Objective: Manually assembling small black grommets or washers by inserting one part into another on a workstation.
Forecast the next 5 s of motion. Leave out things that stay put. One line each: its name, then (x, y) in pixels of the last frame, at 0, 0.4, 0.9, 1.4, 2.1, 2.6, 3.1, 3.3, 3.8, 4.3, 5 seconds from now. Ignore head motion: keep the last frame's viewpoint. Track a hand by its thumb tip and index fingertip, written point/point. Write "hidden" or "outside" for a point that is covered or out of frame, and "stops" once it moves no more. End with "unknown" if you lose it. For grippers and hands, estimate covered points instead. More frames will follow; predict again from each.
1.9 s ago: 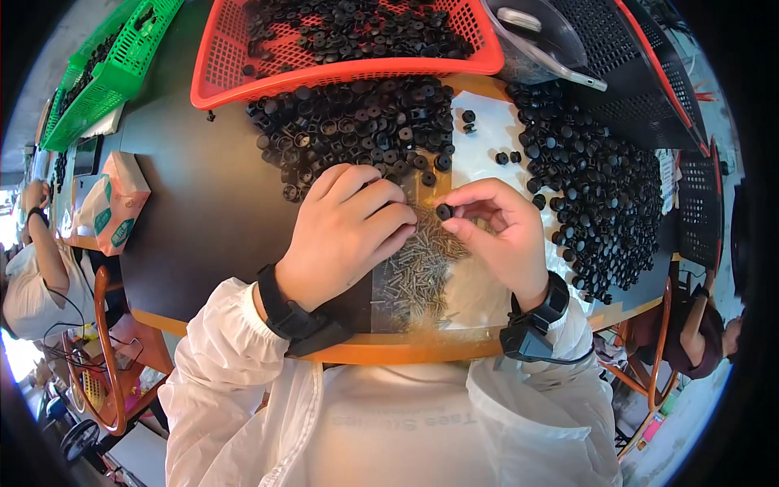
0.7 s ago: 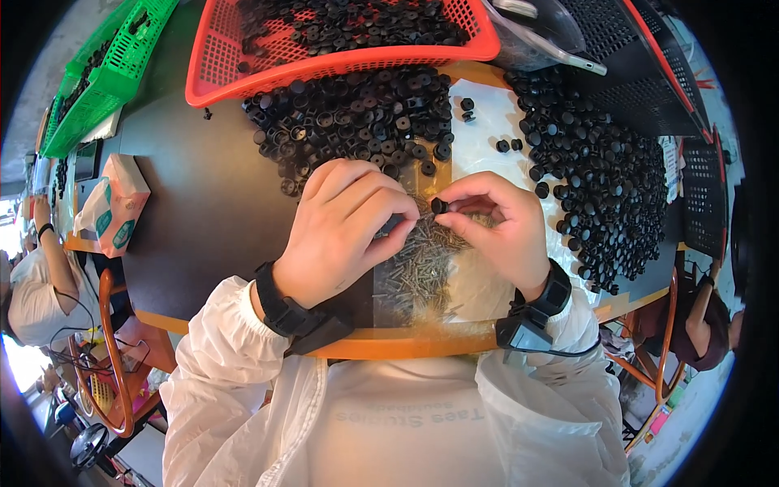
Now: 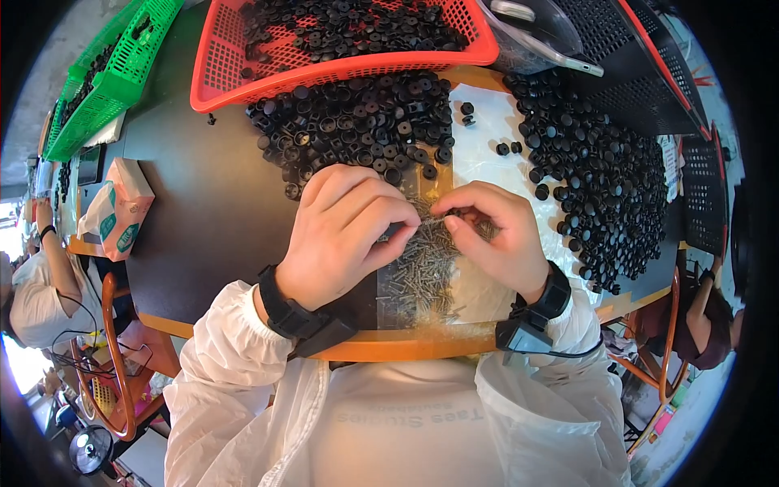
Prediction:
black round plastic cap: (452, 213) (454, 225) (451, 227) (444, 231) (444, 224) (439, 230) (439, 236) (470, 202) (439, 230) (435, 234) (437, 238)
black plastic grommet housing: hidden hidden hidden hidden hidden hidden hidden hidden (405, 219) (417, 236) (421, 240)
left hand: (396, 226)/(405, 219) (394, 224)/(407, 220) (393, 224)/(402, 216) (401, 231)/(408, 224) (414, 242)/(414, 226) (415, 242)/(414, 223) (419, 259)/(420, 213) (388, 216)/(381, 181) (406, 238)/(413, 208) (422, 264)/(417, 220) (422, 264)/(425, 214)
right hand: (449, 224)/(443, 211) (445, 236)/(440, 220) (443, 236)/(439, 221) (434, 242)/(433, 230) (434, 243)/(432, 210) (434, 247)/(438, 217) (436, 248)/(436, 225) (466, 218)/(470, 188) (438, 241)/(440, 213) (431, 248)/(434, 224) (429, 253)/(439, 222)

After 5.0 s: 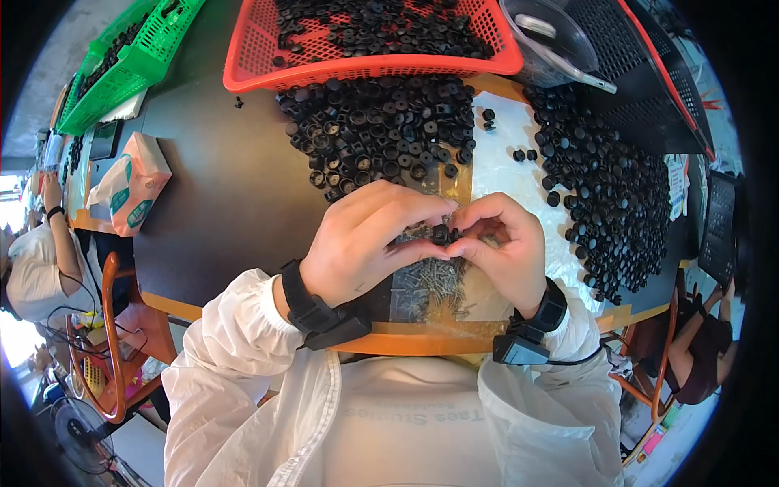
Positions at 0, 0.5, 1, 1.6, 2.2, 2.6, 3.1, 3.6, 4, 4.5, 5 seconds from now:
black round plastic cap: (454, 235) (462, 238) (450, 247) (456, 264) (546, 194) (588, 155) hidden hidden hidden hidden hidden
black round plastic cap: (464, 156) (464, 156) (464, 156) (464, 156) (464, 156) (464, 156) (464, 156) (468, 163) (467, 177) (485, 200) (480, 212)
black plastic grommet housing: (441, 234) (441, 239) (441, 244) (451, 264) hidden hidden hidden hidden hidden hidden hidden
left hand: (439, 259)/(447, 208) (442, 258)/(445, 195) (437, 267)/(448, 208) (436, 273)/(453, 247) (426, 265)/(448, 247) (399, 207)/(414, 195) (382, 187)/(404, 174) (420, 219)/(434, 204) (423, 218)/(436, 195) (422, 215)/(432, 201) (432, 224)/(445, 200)
right hand: (446, 248)/(456, 219) (449, 254)/(454, 227) (447, 257)/(437, 219) (454, 271)/(443, 246) (441, 279)/(436, 250) (588, 164)/(590, 140) (506, 174)/(503, 150) (474, 178)/(477, 159) (472, 191)/(476, 164) (479, 207)/(485, 190) (468, 229)/(470, 195)

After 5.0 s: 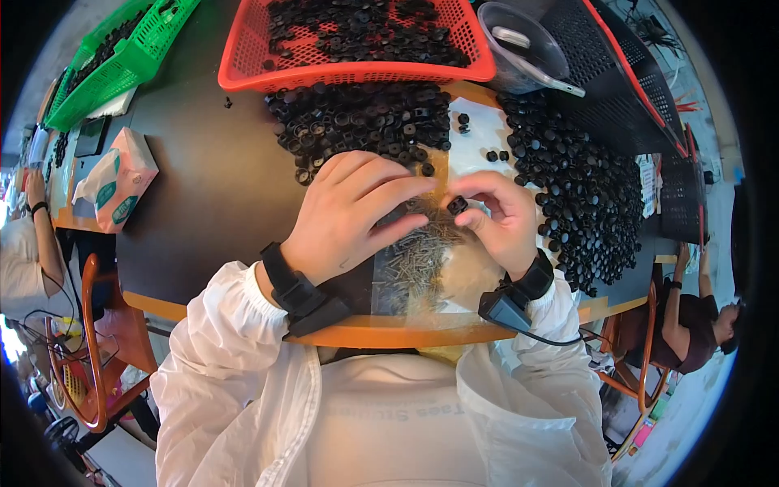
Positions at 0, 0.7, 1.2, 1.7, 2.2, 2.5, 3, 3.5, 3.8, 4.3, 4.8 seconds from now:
black round plastic cap: (458, 206) (425, 219) (423, 217) (435, 231) (462, 207) (477, 194) (472, 196) (461, 208) (461, 212) (463, 222) (461, 228)
small metal pin: hidden hidden hidden hidden hidden hidden hidden (449, 204) (449, 210) (451, 223) (449, 228)
left hand: (412, 218)/(425, 194) (408, 227)/(417, 207) (422, 230)/(408, 207) (421, 246)/(421, 217) (386, 186)/(395, 167) (394, 201)/(414, 185) (403, 212)/(407, 202) (436, 213)/(441, 200) (432, 211)/(441, 202) (432, 227)/(443, 218) (429, 229)/(442, 227)
right hand: (446, 223)/(447, 190) (433, 225)/(428, 209) (427, 227)/(430, 212) (438, 230)/(430, 216) (464, 184)/(448, 169) (479, 186)/(468, 185) (472, 194)/(464, 179) (463, 220)/(465, 184) (457, 224)/(461, 193) (459, 230)/(461, 204) (460, 237)/(461, 214)

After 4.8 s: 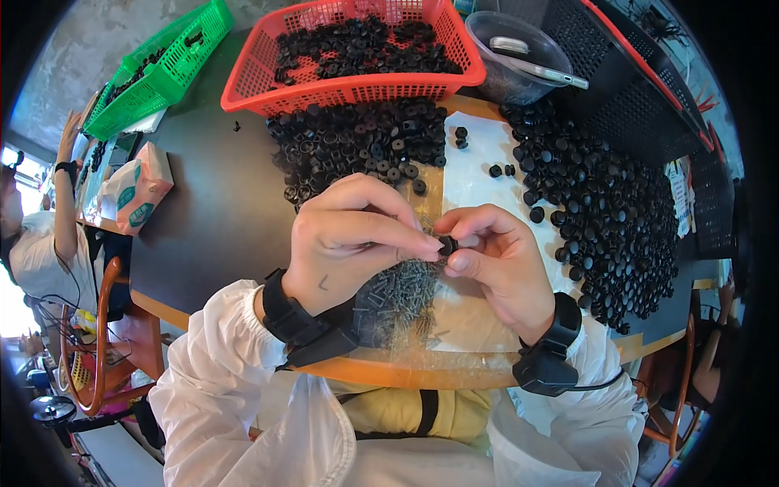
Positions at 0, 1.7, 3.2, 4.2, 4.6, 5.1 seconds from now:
black plastic grommet housing: hidden (428, 236) (436, 238) (436, 238) (439, 243) (435, 253)
left hand: (417, 251)/(426, 246) (411, 251)/(429, 216) (419, 254)/(432, 217) (422, 259)/(432, 219) (426, 262)/(438, 221) (423, 266)/(445, 238)
right hand: (450, 259)/(452, 232) (439, 257)/(444, 228) (454, 245)/(449, 215) (457, 250)/(457, 222) (463, 247)/(452, 215) (443, 268)/(420, 235)

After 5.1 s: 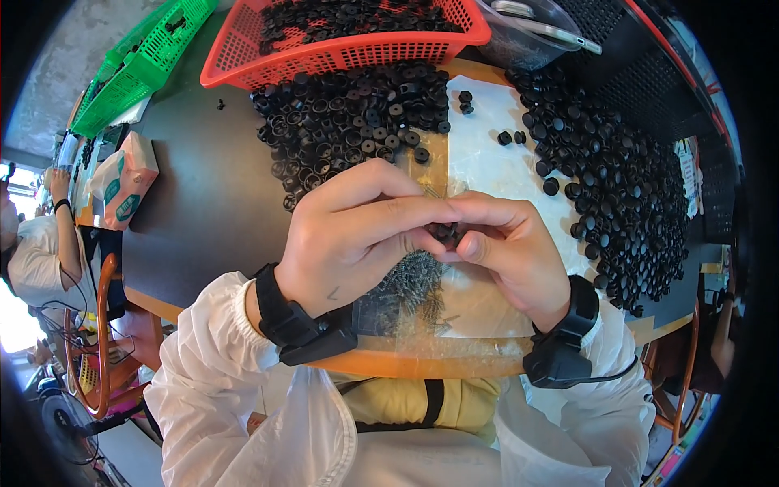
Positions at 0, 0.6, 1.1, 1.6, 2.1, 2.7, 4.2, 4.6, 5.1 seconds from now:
black round plastic cap: (455, 233) (452, 256) hidden hidden hidden hidden hidden hidden hidden
black round plastic cap: (520, 138) (520, 138) (520, 138) (524, 139) (454, 201) (451, 204) (459, 190) (457, 207) (456, 208)
small metal pin: hidden hidden hidden hidden (407, 196) (440, 207) (442, 188) hidden hidden
black plastic grommet housing: (443, 230) (447, 255) hidden hidden hidden hidden hidden hidden hidden
black plastic grommet housing: hidden hidden hidden hidden hidden hidden (423, 180) (433, 207) (434, 207)
left hand: (429, 244)/(454, 213) (441, 261)/(461, 239) (398, 184)/(414, 167) (387, 192)/(395, 177) (390, 200)/(387, 187) (420, 221)/(432, 198) (414, 201)/(436, 169) (427, 230)/(437, 190) (423, 231)/(441, 185)
right hand: (452, 246)/(424, 210) (452, 258)/(438, 233) (600, 125)/(602, 95) (530, 147)/(530, 131) (462, 214)/(460, 184) (455, 220)/(451, 190) (456, 205)/(455, 172) (453, 227)/(457, 193) (451, 230)/(457, 196)

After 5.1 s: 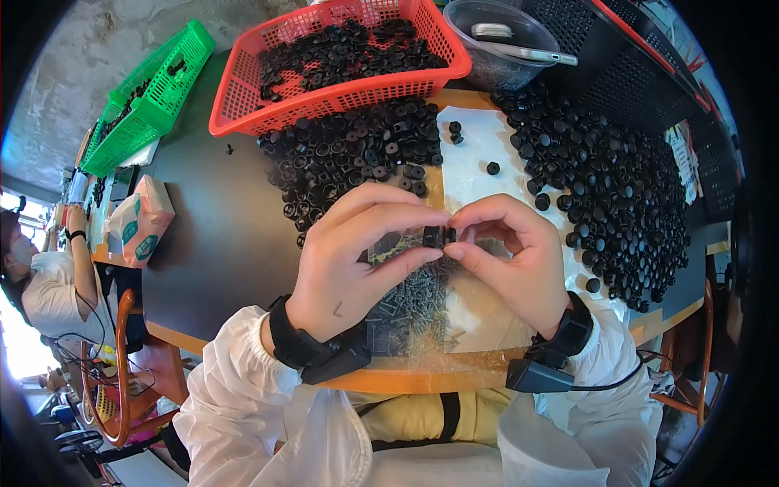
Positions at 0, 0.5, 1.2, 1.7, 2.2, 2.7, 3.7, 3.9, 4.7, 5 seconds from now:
black round plastic cap: (449, 236) (452, 236) (454, 244) (454, 249) (449, 277) (447, 289) (457, 333) (457, 332) (460, 352) (455, 353)
black plastic grommet housing: (432, 236) (430, 234) (435, 240) (436, 241) (443, 259) (442, 279) (466, 317) (465, 322) (470, 348) (464, 349)
left hand: (425, 258)/(435, 216) (422, 255)/(430, 200) (435, 268)/(419, 184) (433, 264)/(420, 185) (429, 269)/(441, 218) (433, 298)/(455, 262) (455, 347)/(479, 303) (453, 349)/(479, 310) (460, 356)/(484, 343) (457, 360)/(478, 345)
right hand: (450, 255)/(451, 224) (450, 255)/(453, 225) (455, 261)/(449, 227) (452, 264)/(453, 233) (441, 286)/(434, 226) (447, 300)/(429, 225) (458, 349)/(447, 320) (458, 356)/(446, 329) (459, 367)/(458, 350) (455, 367)/(452, 356)

